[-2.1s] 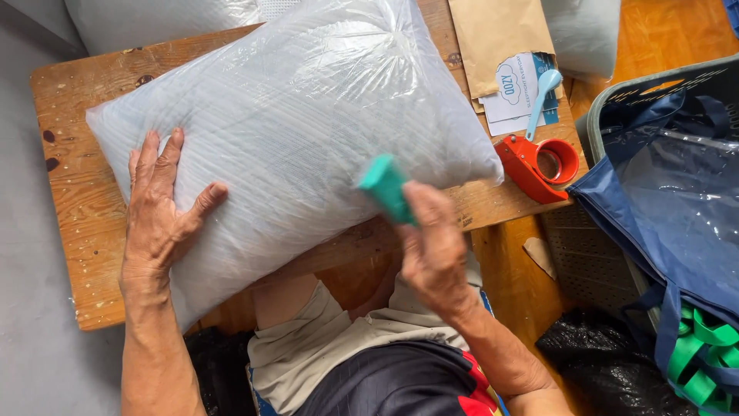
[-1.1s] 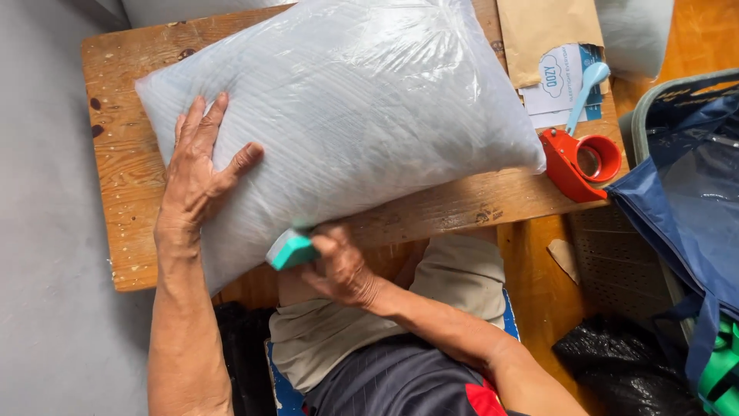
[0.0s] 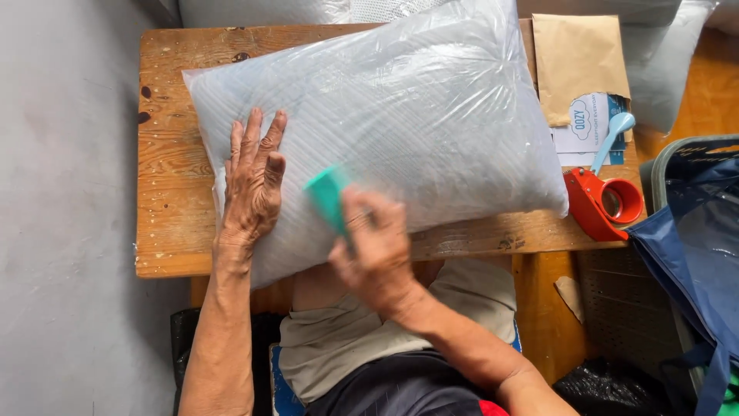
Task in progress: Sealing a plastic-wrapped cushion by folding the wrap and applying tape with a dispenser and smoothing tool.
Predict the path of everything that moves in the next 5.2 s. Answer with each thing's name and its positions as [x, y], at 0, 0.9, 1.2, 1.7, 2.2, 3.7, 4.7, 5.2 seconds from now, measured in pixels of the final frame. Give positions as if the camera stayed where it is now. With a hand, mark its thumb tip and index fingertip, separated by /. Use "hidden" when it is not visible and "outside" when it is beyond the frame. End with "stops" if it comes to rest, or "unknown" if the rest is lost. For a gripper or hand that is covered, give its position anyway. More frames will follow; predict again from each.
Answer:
plastic-wrapped white cushion: [379, 139] [342, 146] [343, 145] [328, 149] [320, 148] [333, 145] [365, 143] [365, 136]
teal smoothing brush: [331, 199] [444, 73] [276, 134] [378, 49] [404, 7] [270, 145] [211, 162] [209, 155]
left hand: [280, 155]/[282, 114] [196, 211]/[182, 151] [205, 212]/[189, 151] [247, 215]/[209, 154] [266, 215]/[215, 163] [273, 178]/[222, 149] [222, 172]/[197, 156] [210, 162]/[197, 148]
right hand: [342, 235]/[344, 194] [441, 104]/[460, 57] [294, 178]/[280, 131] [380, 81]/[388, 45] [420, 29]/[431, 33] [296, 170]/[284, 115] [408, 94]/[414, 64] [472, 89]/[514, 57]

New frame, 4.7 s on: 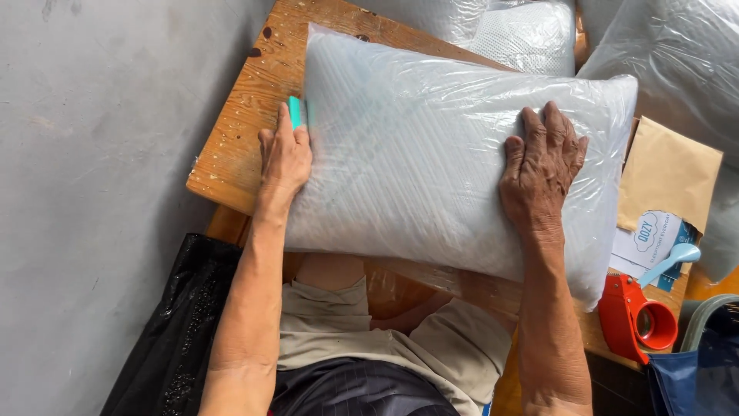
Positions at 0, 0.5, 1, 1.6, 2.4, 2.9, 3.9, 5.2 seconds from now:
plastic-wrapped white cushion: [450, 162] [451, 156] [442, 146] [451, 148] [454, 153] [447, 151] [450, 152] [450, 156]
teal smoothing brush: [296, 116] [297, 109] [501, 198] [251, 135] [273, 163] [404, 207] [335, 201] [302, 188]
left hand: [301, 130]/[286, 105] [297, 116]/[289, 98] [473, 212]/[510, 185] [262, 154]/[228, 124] [272, 171]/[258, 152] [412, 224]/[397, 205] [348, 220]/[319, 192] [320, 203]/[291, 177]
right hand: [511, 136]/[526, 111] [577, 158]/[623, 145] [576, 158]/[622, 152] stops

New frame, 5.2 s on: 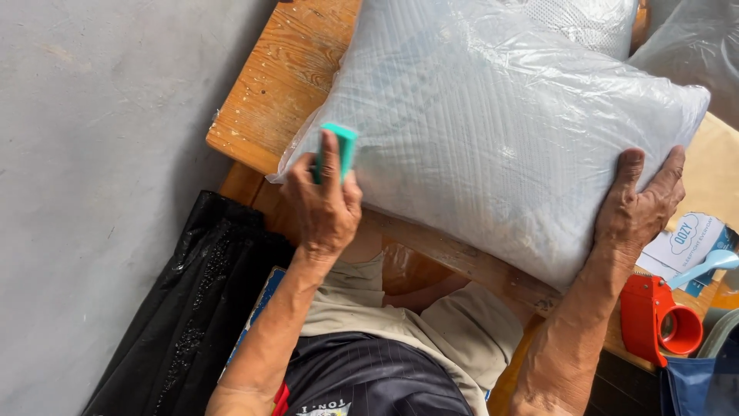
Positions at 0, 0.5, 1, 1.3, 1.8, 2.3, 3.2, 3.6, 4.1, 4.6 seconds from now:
teal smoothing brush: [335, 153] [307, 88] [468, 74] [338, 63] [439, 36] [374, 10] [455, 14] [344, 30] [608, 72] outside
left hand: [352, 171]/[326, 140] [317, 106]/[283, 62] [465, 116]/[480, 48] [341, 72]/[339, 46] [442, 73]/[437, 0] [377, 35]/outside [451, 50]/outside [349, 35]/[344, 60] [590, 98]/[624, 53] outside
right hand: [637, 151]/[685, 149] [637, 154]/[685, 150] [651, 159]/[684, 151] [649, 157]/[683, 153] [647, 169]/[683, 162] [648, 165]/[680, 160] [641, 170]/[679, 161] [639, 173]/[678, 164] [635, 177]/[676, 169] [635, 171]/[676, 163]

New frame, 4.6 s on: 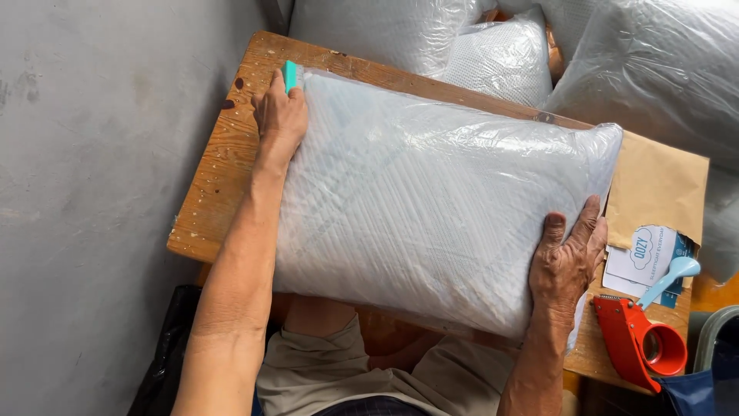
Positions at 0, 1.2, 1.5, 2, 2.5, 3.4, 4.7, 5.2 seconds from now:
plastic-wrapped white cushion: [436, 202] [431, 205] [428, 203] [424, 202] [426, 200] [436, 203] [426, 200] [418, 197]
teal smoothing brush: [290, 79] [297, 67] [287, 59] [256, 232] [245, 344] [303, 105] hidden hidden
left hand: [288, 89]/[276, 68] [293, 83]/[285, 76] [284, 76]/[277, 43] [251, 253]/[251, 214] [242, 368]/[247, 325] [317, 123]/[302, 88] [305, 55]/[301, 59] [445, 97]/[446, 90]
right hand: [559, 216]/[599, 197] [558, 217]/[597, 199] [561, 218]/[600, 196] [562, 222]/[600, 203] [560, 229]/[599, 209] [572, 230]/[597, 205] stops

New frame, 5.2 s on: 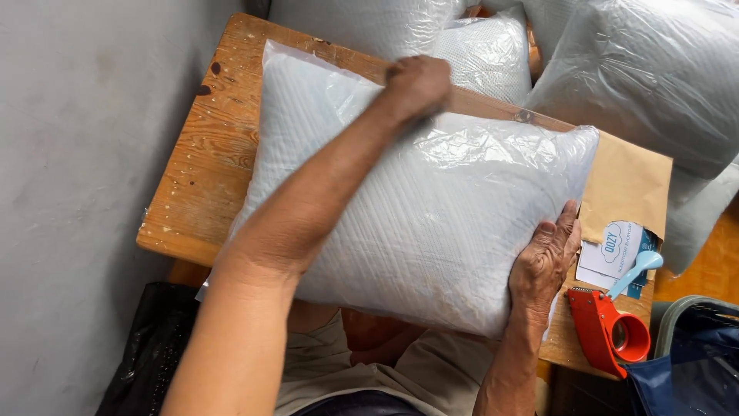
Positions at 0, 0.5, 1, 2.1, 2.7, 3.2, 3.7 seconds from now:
plastic-wrapped white cushion: [402, 191] [403, 197] [407, 195] [409, 228] [413, 234] [434, 292] [455, 244]
teal smoothing brush: hidden [274, 39] [226, 239] [396, 396] [605, 301] outside outside
left hand: [431, 90]/[431, 83] [270, 53]/[278, 58] [223, 262]/[220, 225] outside/[370, 360] [181, 272]/[237, 232] [158, 348]/[123, 241] [203, 210]/[181, 154]
right hand: [552, 224]/[575, 201] [555, 222]/[575, 199] [551, 223]/[575, 202] [410, 415]/[399, 362] [612, 314]/[599, 325] outside outside

